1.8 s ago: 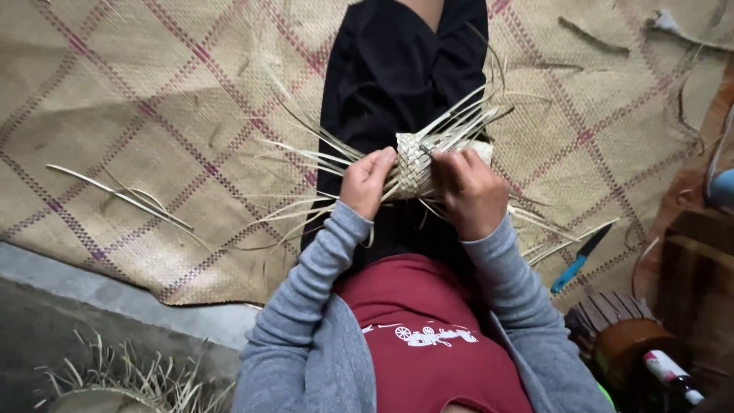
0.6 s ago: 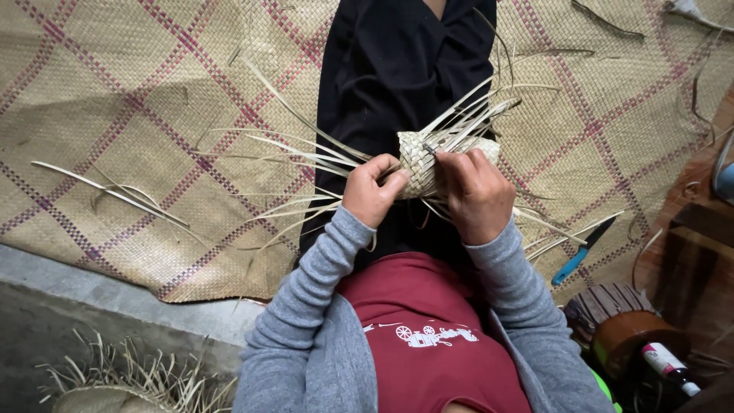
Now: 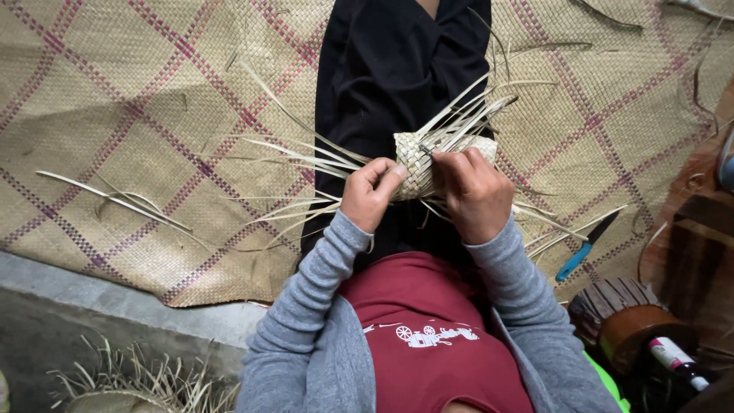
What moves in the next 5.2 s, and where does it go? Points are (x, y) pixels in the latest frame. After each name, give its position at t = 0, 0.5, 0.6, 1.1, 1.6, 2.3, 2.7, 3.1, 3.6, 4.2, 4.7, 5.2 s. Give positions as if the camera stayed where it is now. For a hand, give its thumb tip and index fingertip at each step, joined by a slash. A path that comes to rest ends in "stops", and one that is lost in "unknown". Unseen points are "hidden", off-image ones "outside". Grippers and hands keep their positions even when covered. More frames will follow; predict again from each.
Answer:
metal weaving tool with pale wooden handle: (432, 153) (553, 151) (553, 146) (551, 140) (535, 133) (566, 147) (551, 161) (672, 243) (484, 206) (494, 216) (497, 228) (489, 217)
left hand: (403, 172)/(401, 182) (410, 179)/(402, 182) (411, 182)/(403, 185) (411, 188)/(407, 185) (412, 192)/(410, 191) (409, 189)/(407, 188) (412, 185)/(404, 188) (402, 190)/(399, 190) (396, 162)/(400, 176) (386, 178)/(394, 178) (396, 179)/(403, 176) (409, 191)/(399, 175)
right hand: (444, 160)/(435, 158) (449, 161)/(444, 165) (442, 162)/(443, 163) (436, 171)/(443, 166) (436, 174)/(444, 171) (447, 171)/(449, 165) (461, 173)/(443, 165) (541, 225)/(534, 226) (443, 193)/(435, 187) (456, 207)/(451, 203) (460, 214)/(450, 210) (449, 206)/(441, 202)

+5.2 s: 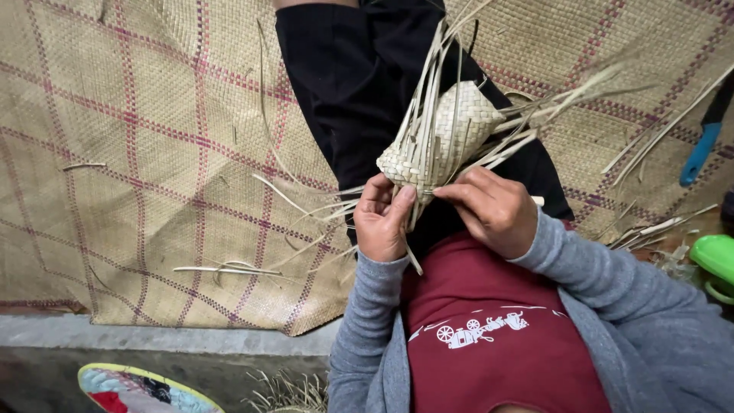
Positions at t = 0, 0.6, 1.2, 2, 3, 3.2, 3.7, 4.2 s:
small woven straw basket: (442, 138) (440, 137) (440, 139) (443, 139) (420, 149) (403, 159) (383, 173) outside
metal weaving tool with pale wooden handle: (482, 195) (483, 199) (487, 197) (470, 197) (423, 240) (434, 222) (464, 172) (490, 128)
left hand: (411, 186)/(398, 173) (400, 194)/(400, 184) (412, 196)/(409, 184) (391, 191)/(390, 178) (393, 225)/(397, 222) (392, 243)/(392, 240) (348, 369)/(368, 365) outside/(375, 408)
right hand: (449, 190)/(435, 191) (450, 192)/(438, 188) (451, 193)/(441, 193) (447, 190)/(443, 190) (430, 173)/(423, 174) (428, 172)/(421, 173) (428, 163)/(420, 161) (515, 121)/(520, 117)

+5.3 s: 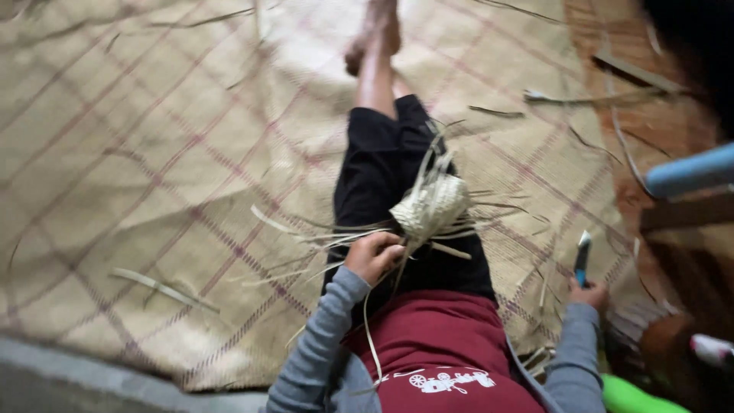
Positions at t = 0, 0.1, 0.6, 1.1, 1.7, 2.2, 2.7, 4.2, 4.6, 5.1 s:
small woven straw basket: (431, 206) (428, 205) (408, 195) stops
knife with blue handle: (581, 264) (582, 265) (621, 239) (464, 266) (415, 279) (394, 267) (394, 263) (391, 259) (419, 278) (443, 233)
long thin straw strip: (369, 327) (368, 336) (387, 345) (386, 348) (391, 355) (392, 354) (376, 355) (370, 347) (364, 337) (386, 298)
left hand: (400, 250)/(402, 243) (396, 255)/(399, 247) (273, 234)/(251, 221) (397, 243)/(393, 236) (384, 260)/(372, 234) (382, 267)/(368, 241) (383, 265)/(365, 240) (373, 270)/(376, 269) (371, 261)/(372, 258) (402, 270)/(419, 270)
right hand: (572, 275)/(588, 280) (571, 270)/(590, 275) (604, 246)/(627, 235) (467, 268)/(460, 261) (420, 278)/(412, 282) (388, 259)/(393, 272) (388, 256)/(392, 269) (390, 257)/(396, 271) (408, 284)/(397, 286) (417, 240)/(416, 238)

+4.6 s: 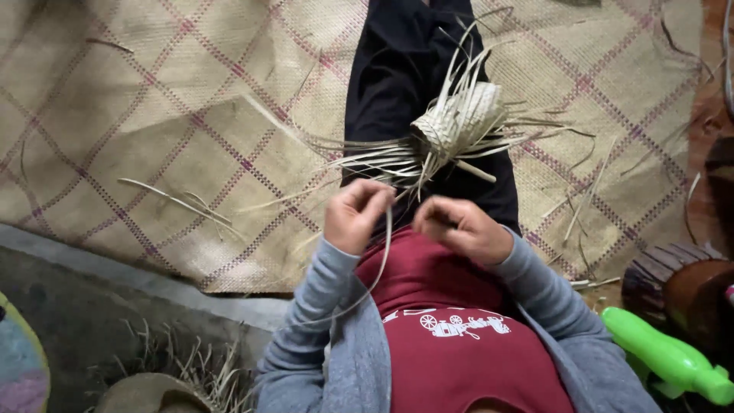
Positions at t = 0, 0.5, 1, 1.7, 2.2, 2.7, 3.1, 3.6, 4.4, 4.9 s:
small woven straw basket: (459, 119) (459, 119) (459, 119) (459, 119) (459, 119) (459, 119) (459, 119) (459, 119) (459, 119) (510, 129)
knife with blue handle: (442, 223) (487, 181) (481, 217) (510, 232) (529, 242) (548, 190) (574, 214) (590, 230) (550, 194) (550, 194)
metal weaving tool with pale wooden handle: (474, 171) (474, 171) (474, 171) (474, 171) (474, 171) (474, 171) (474, 171) (474, 171) (474, 171) (539, 163)
long thin straw strip: (373, 283) (410, 245) (445, 212) (388, 200) (421, 238) (313, 190) (197, 212) (205, 206) (219, 194) (219, 194)
left hand: (390, 195)/(392, 191) (427, 214)/(447, 217) (434, 215)/(444, 214) (296, 155)/(293, 148) (299, 194)/(306, 186) (318, 210)/(325, 201) (220, 226)/(227, 225) (233, 197)/(207, 192) (436, 177)/(434, 153) (463, 169)/(458, 154)
right hand: (429, 229)/(416, 228) (453, 182)/(452, 180) (444, 212)/(448, 213) (462, 239)/(464, 243) (495, 230)/(503, 235) (563, 154)/(568, 130) (523, 175)/(538, 141) (605, 221)/(607, 206) (567, 211)/(588, 201) (484, 191)/(497, 161)

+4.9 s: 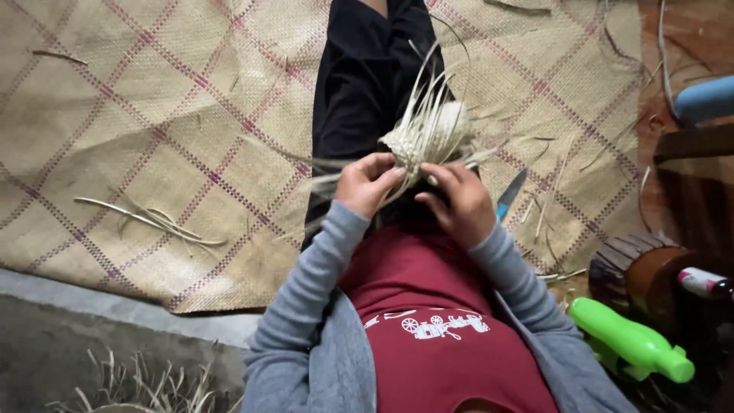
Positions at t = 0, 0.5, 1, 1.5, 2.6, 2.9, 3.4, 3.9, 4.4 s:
small woven straw basket: (428, 137) (409, 135) (416, 114) (414, 123) (416, 125) (414, 124) (410, 125) (403, 132) (395, 136)
metal weaving tool with pale wooden handle: (459, 169) (395, 167) (404, 165) (402, 169) (402, 170) (400, 165) (399, 160) (404, 162) (394, 175)
left hand: (402, 174)/(397, 160) (355, 176)/(359, 165) (384, 177)/(387, 178) (373, 180)/(370, 175) (383, 185)/(373, 179) (377, 183)/(372, 186) (372, 181)/(367, 184) (368, 168)/(367, 176) (388, 180)/(380, 176)
right hand: (418, 196)/(425, 167) (408, 189)/(393, 174) (402, 183)/(398, 174) (404, 184)/(402, 180) (402, 182)/(402, 179) (404, 178)/(400, 176) (415, 185)/(397, 173) (431, 188)/(409, 175) (426, 201)/(405, 185)

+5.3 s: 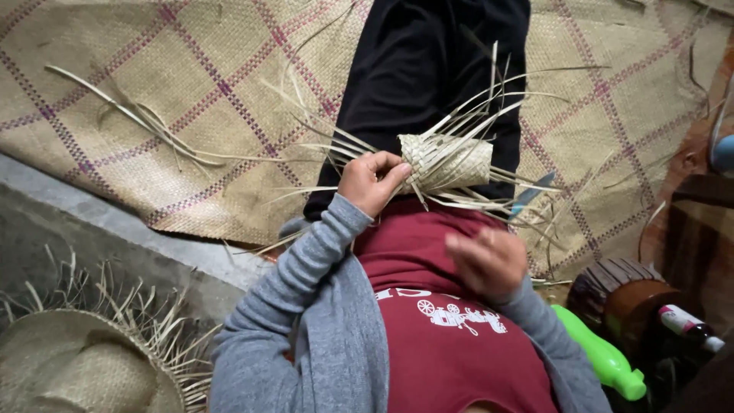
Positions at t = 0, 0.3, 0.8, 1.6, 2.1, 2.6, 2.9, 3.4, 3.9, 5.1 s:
small woven straw basket: (446, 163) (439, 168) (433, 173) (436, 173) (439, 168) (437, 169) (439, 166) stops
left hand: (408, 169)/(405, 166) (404, 179)/(402, 178) (388, 189)/(390, 186) (406, 180)/(410, 168) (408, 171)/(413, 168) (405, 172)/(411, 170) (413, 196)/(408, 170) (402, 183)/(402, 159) (403, 182)/(404, 161) (399, 180)/(410, 148)
right hand: (459, 246)/(450, 242) (446, 171)/(447, 167) (441, 171)/(448, 169) (451, 157)/(455, 149) (445, 149)/(451, 147) (443, 146)/(447, 147) (445, 144)/(451, 144) (438, 186)/(448, 183) (413, 197)/(430, 195) (434, 193)/(439, 190)

